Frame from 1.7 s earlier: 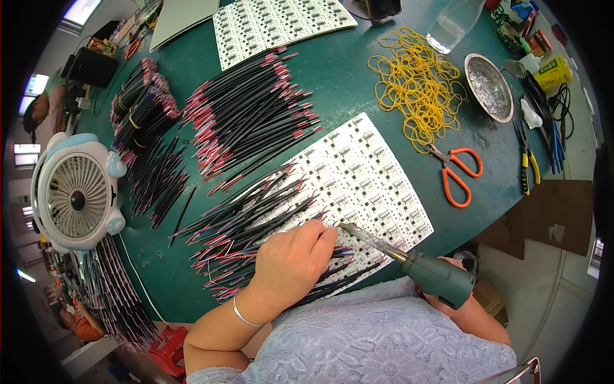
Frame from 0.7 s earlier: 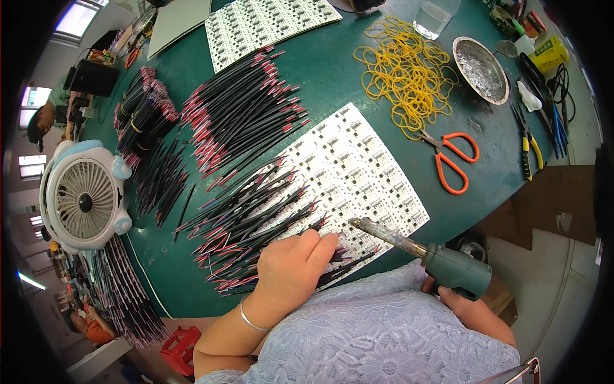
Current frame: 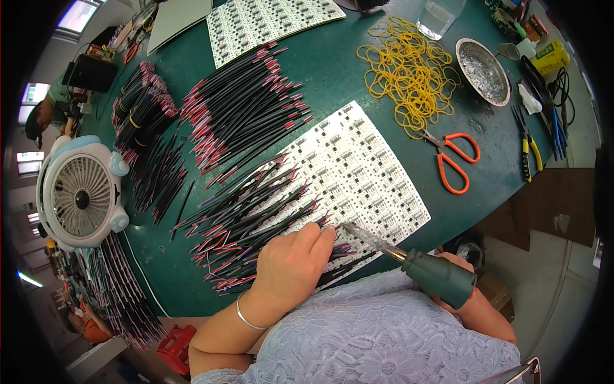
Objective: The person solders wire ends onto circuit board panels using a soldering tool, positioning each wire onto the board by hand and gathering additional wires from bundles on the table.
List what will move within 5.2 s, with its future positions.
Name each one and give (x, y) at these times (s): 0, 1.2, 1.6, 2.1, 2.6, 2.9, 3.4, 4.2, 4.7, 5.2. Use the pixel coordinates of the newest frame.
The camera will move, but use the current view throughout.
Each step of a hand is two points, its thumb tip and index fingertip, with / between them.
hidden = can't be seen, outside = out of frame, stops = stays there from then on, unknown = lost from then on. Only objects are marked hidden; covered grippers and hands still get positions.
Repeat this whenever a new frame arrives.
green soldering gun: (430, 272) (431, 275) (466, 244) (460, 267) (441, 278) (436, 277) (442, 277) (475, 267) (443, 281) (438, 279)
small bunch of black wires: (297, 257) (298, 259) (294, 259) (298, 272) (303, 275) (305, 276) (306, 275) (300, 275) (310, 274) (311, 276)
left hand: (317, 259)/(332, 234) (321, 255)/(334, 235) (317, 253)/(331, 234) (323, 262)/(333, 246) (323, 260)/(339, 246) (330, 258)/(342, 245) (331, 259)/(343, 245) (323, 261)/(338, 250) (337, 264)/(346, 249) (338, 263)/(345, 247)
right hand: (423, 284)/(419, 274) (423, 288)/(417, 277) (463, 267)/(449, 234) (450, 289)/(442, 263) (428, 294)/(426, 282) (425, 294)/(425, 280) (428, 295)/(427, 282) (453, 293)/(453, 256) (433, 295)/(428, 283) (427, 298)/(426, 284)

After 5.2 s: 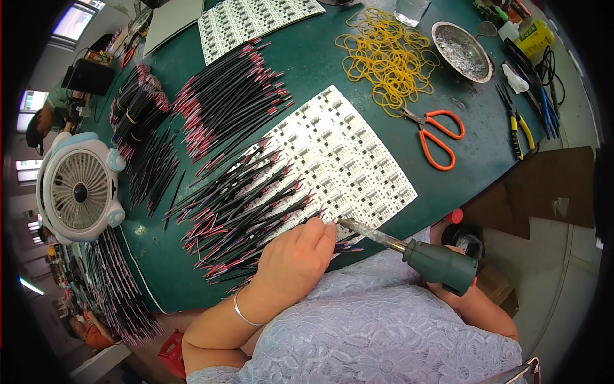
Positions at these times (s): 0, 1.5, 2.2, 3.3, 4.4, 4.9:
green soldering gun: (432, 262) (465, 245) (451, 264) (466, 238) (445, 269) (440, 272)
left hand: (325, 246)/(331, 229) (320, 256)/(322, 240) (324, 256)/(340, 239) (264, 230)/(280, 221) (325, 258)/(338, 240) (326, 256)/(340, 239)
right hand: (421, 282)/(420, 268) (456, 274)/(445, 226) (435, 283)/(434, 270) (448, 267)/(448, 223) (437, 288)/(432, 277) (435, 290)/(432, 274)

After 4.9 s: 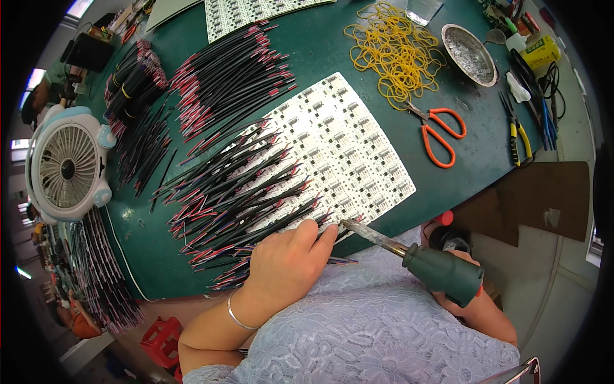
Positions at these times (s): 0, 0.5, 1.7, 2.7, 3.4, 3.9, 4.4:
green soldering gun: (434, 270) (458, 248) (443, 234) (503, 165) (406, 120) (416, 125) (420, 129)
left hand: (319, 246)/(334, 230) (321, 247)/(335, 230) (326, 248)/(335, 235) (322, 250)/(334, 237) (304, 268)/(297, 259) (291, 255)/(295, 250) (170, 165)/(148, 137)
right hand: (427, 288)/(425, 272) (451, 281)/(447, 254) (454, 268)/(448, 239) (507, 204)/(480, 165) (408, 142)/(381, 118) (416, 146)/(395, 122) (421, 153)/(399, 127)

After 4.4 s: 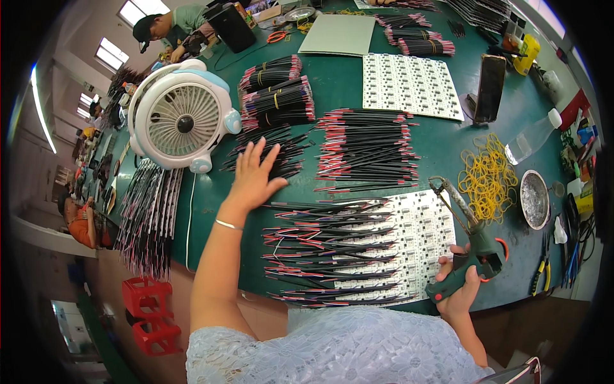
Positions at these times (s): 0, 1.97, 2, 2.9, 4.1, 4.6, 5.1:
green soldering gun: (480, 250) (494, 255) (495, 255) (502, 229) (464, 272) (473, 267) (462, 276)
handful of black wires with red and white tips: (269, 154) (274, 156) (276, 154) (373, 203) (369, 207) stops
left hand: (282, 180)/(276, 147) (275, 141)/(278, 133) (276, 139)/(279, 132) (393, 214)/(404, 205) stops
right hand: (473, 266)/(467, 242) (491, 275)/(482, 250) (492, 274)/(482, 251) (501, 247)/(488, 228) (446, 287)/(448, 271) (458, 277)/(455, 270) (446, 294)/(447, 274)

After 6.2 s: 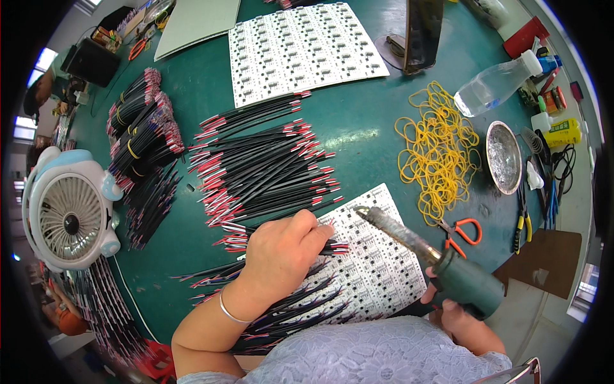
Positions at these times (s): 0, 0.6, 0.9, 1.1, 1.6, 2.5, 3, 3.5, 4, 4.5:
green soldering gun: (459, 278) (454, 283) (441, 295) (440, 292) (437, 294) (432, 292) (432, 290) (440, 296) (434, 292) (445, 291)
handful of black wires with red and white tips: (283, 242) (285, 270) (288, 261) (289, 260) stops
left hand: (313, 242)/(327, 233) (315, 264)/(325, 248) (320, 258)/(331, 245) (321, 256)/(332, 243) (325, 259)/(334, 245) (328, 255)/(335, 243) (328, 255)/(334, 245) unknown

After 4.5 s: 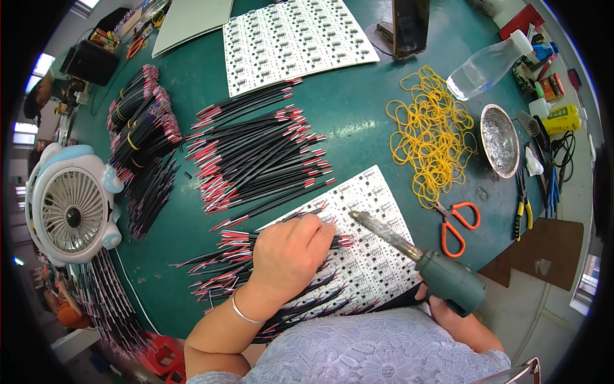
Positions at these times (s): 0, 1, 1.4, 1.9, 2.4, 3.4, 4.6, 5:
green soldering gun: (444, 277) (472, 251) (447, 280) (433, 284) (430, 287) (436, 290) (434, 291) (451, 283)
handful of black wires with red and white tips: (287, 242) (284, 280) (290, 266) stops
left hand: (322, 240)/(327, 230) (315, 277)/(333, 251) (322, 258)/(337, 241) (324, 258)/(335, 241) stops
right hand: (419, 297)/(416, 282) (459, 281)/(450, 247) (427, 298)/(425, 280) (418, 298)/(418, 284) (416, 297)/(418, 284) (418, 301)/(419, 289) (417, 308)/(415, 293) (426, 305)/(422, 282)

